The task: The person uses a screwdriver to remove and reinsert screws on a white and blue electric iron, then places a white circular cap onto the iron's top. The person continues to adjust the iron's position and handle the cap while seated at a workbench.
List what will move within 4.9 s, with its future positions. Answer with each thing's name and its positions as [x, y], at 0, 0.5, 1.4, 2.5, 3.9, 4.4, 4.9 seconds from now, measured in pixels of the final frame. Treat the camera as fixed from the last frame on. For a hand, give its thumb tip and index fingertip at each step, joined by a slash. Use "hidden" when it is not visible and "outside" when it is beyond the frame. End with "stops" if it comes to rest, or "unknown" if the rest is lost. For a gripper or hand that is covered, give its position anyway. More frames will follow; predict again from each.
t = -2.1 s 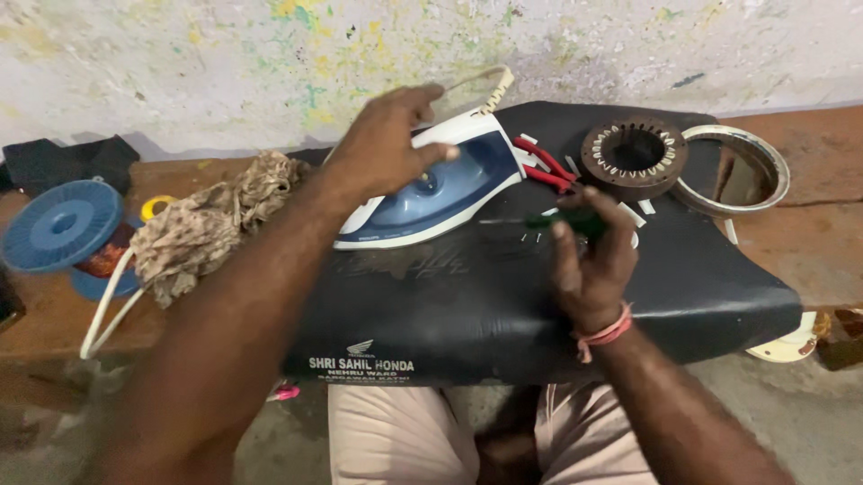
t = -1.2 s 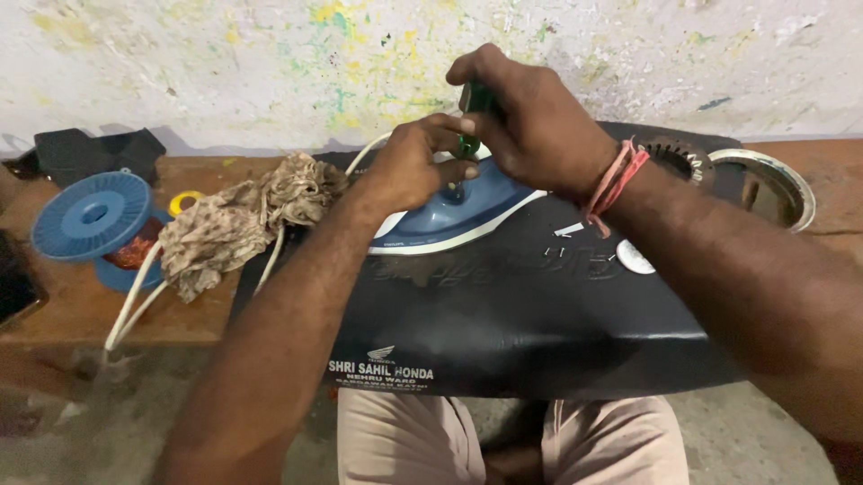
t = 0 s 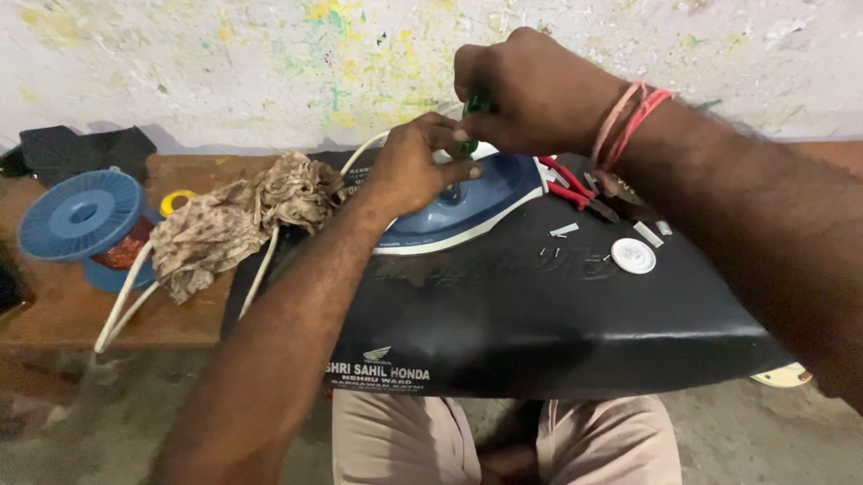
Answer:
white and blue electric iron: [452, 199] [484, 204] [484, 204] [476, 203] [461, 193] [468, 188] [469, 189]
green-handled screwdriver: [469, 137] hidden hidden hidden [412, 87] [444, 102] [440, 104]
left hand: [477, 176]/[465, 151] [508, 94]/[505, 69] [503, 81]/[494, 60] [494, 60]/[500, 97] outside/[394, 22] [420, 19]/[444, 48] [415, 17]/[441, 46]
right hand: [465, 124]/[470, 89] [464, 101]/[468, 23] [492, 76]/[476, 22] [485, 161]/[474, 128] [494, 153]/[477, 123] stops

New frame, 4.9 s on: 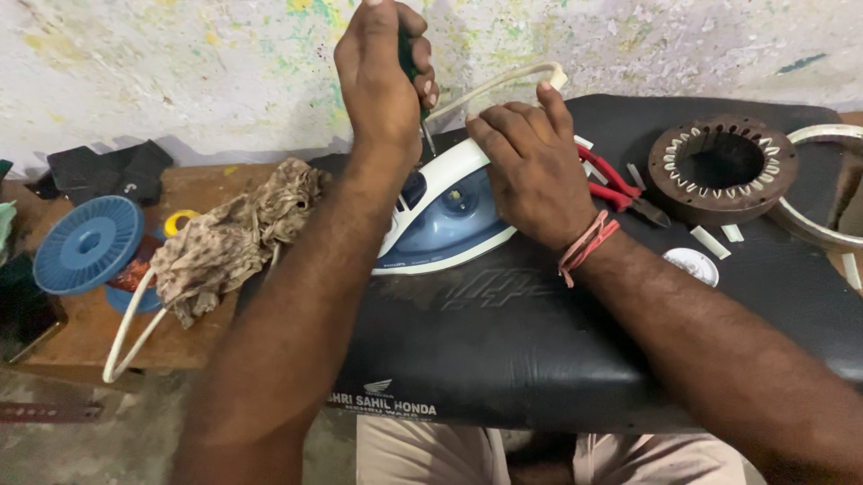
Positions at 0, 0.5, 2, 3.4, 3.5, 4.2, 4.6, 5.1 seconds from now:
green-handled screwdriver: [419, 102] [424, 106] hidden hidden hidden [432, 117] [435, 102] [439, 83]
left hand: [374, 1]/[413, 32] [374, 7]/[416, 36] [419, 4]/[439, 21] [416, 1]/[437, 24] [417, 2]/[439, 21] [386, 1]/[417, 44] outside/[431, 43] [420, 3]/[437, 50]
right hand: [494, 154]/[470, 120] [493, 155]/[469, 118] [483, 174]/[467, 123] stops

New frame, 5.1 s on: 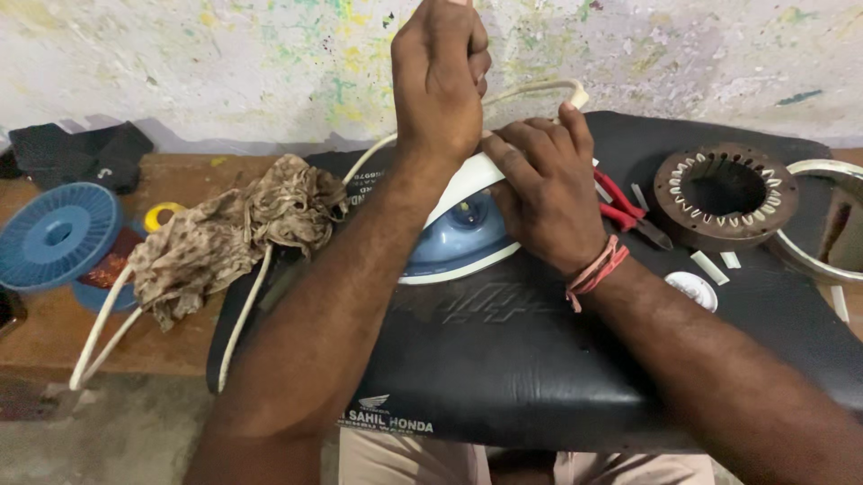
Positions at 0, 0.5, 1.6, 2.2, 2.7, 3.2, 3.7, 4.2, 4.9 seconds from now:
white and blue electric iron: [461, 220] [456, 217] [459, 205] [467, 194] stops
green-handled screwdriver: [457, 84] [462, 64] [342, 63] [349, 182] [321, 270] [336, 247] stops
white circular dial cap: [692, 291] [692, 291] [692, 291] [692, 291] [694, 291] [480, 266] [477, 259] [478, 255] [490, 232]
left hand: outside/[467, 51] outside/[482, 12] [371, 71]/[367, 64] [360, 171]/[352, 139] [421, 228]/[426, 209] [500, 299]/[488, 238] [476, 273]/[469, 229] [471, 272]/[469, 252] [483, 260]/[475, 240]
right hand: [496, 186]/[484, 136] [492, 188]/[484, 139] [518, 178]/[549, 112] [730, 151]/[741, 135] [697, 319]/[703, 284] [487, 279]/[480, 260] [475, 284]/[486, 239] [484, 287]/[483, 235] [497, 267]/[501, 225]

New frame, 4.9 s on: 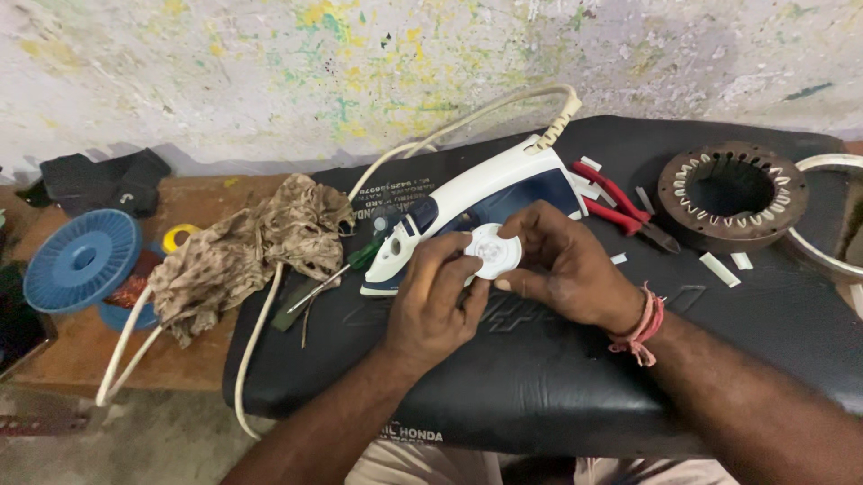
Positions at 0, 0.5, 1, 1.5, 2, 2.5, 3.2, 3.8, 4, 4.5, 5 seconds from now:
white and blue electric iron: [475, 209] [475, 209] [475, 209] [475, 209] [475, 209] [463, 213] [463, 227] [461, 225] [472, 223] [466, 215] [459, 205]
white circular dial cap: [494, 251] [490, 251] [489, 252] [492, 254] [503, 245] [488, 239] [479, 232] [490, 218] [500, 220] [501, 216] [489, 203]
left hand: [486, 279]/[477, 261] [487, 280]/[478, 266] [481, 277]/[476, 265] [485, 281]/[478, 270] [486, 286]/[479, 273] [446, 241]/[420, 174] [465, 232]/[469, 142] [475, 230]/[468, 162] [477, 231]/[478, 164] [478, 225]/[483, 168] [468, 206]/[461, 170]
right hand: [501, 285]/[502, 245] [502, 286]/[503, 240] [500, 289]/[503, 232] [497, 293]/[491, 222] [500, 276]/[512, 208] [482, 259]/[500, 213] [468, 252]/[480, 211] [539, 223]/[531, 205] [604, 171]/[615, 159] [577, 183]/[589, 163] [563, 190]/[576, 167]

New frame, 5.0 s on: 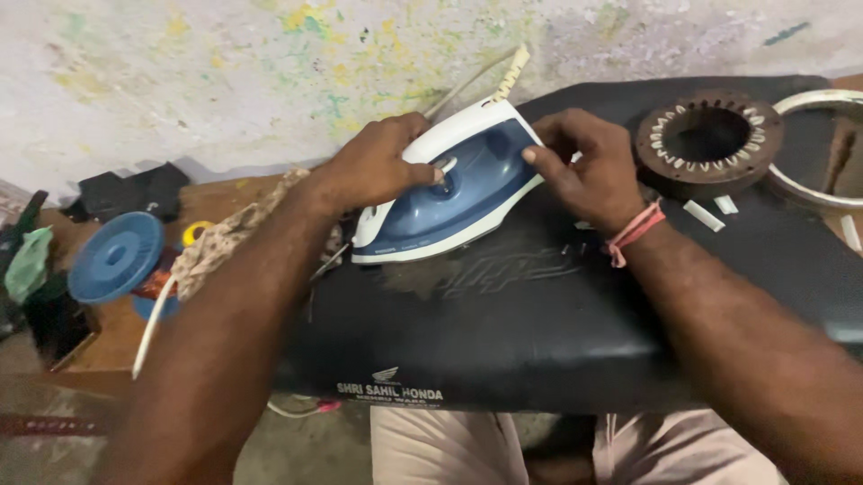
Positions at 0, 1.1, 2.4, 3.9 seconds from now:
white and blue electric iron: [448, 189] [437, 176] [432, 166] [446, 196]
white circular dial cap: [444, 167] [421, 152] [416, 142] [442, 176]
left hand: [438, 178]/[431, 147] [410, 155]/[417, 127] [410, 147]/[410, 121] [431, 197]/[420, 170]
right hand: [524, 155]/[536, 133] [507, 188]/[514, 109] [512, 170]/[517, 107] [512, 187]/[522, 148]

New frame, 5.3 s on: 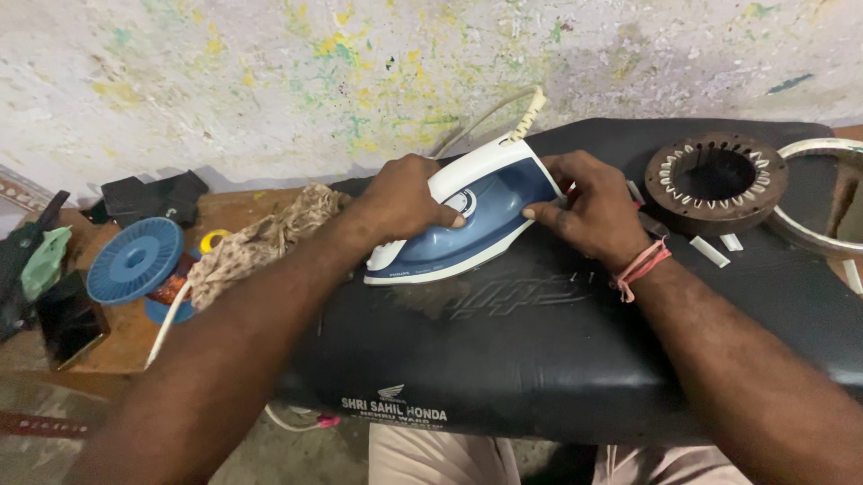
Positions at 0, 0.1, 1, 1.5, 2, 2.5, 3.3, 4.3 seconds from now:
left hand: [459, 229]/[443, 199] [460, 228]/[441, 196] [456, 228]/[442, 196] [467, 236]/[454, 150] [465, 230]/[468, 127] [465, 229]/[473, 132] [465, 228]/[473, 143] [461, 229]/[472, 129]
right hand: [525, 213]/[535, 167] [525, 212]/[533, 167] [475, 268]/[457, 199] [533, 195]/[539, 172] [540, 181]/[552, 154] [535, 184]/[549, 159] stops

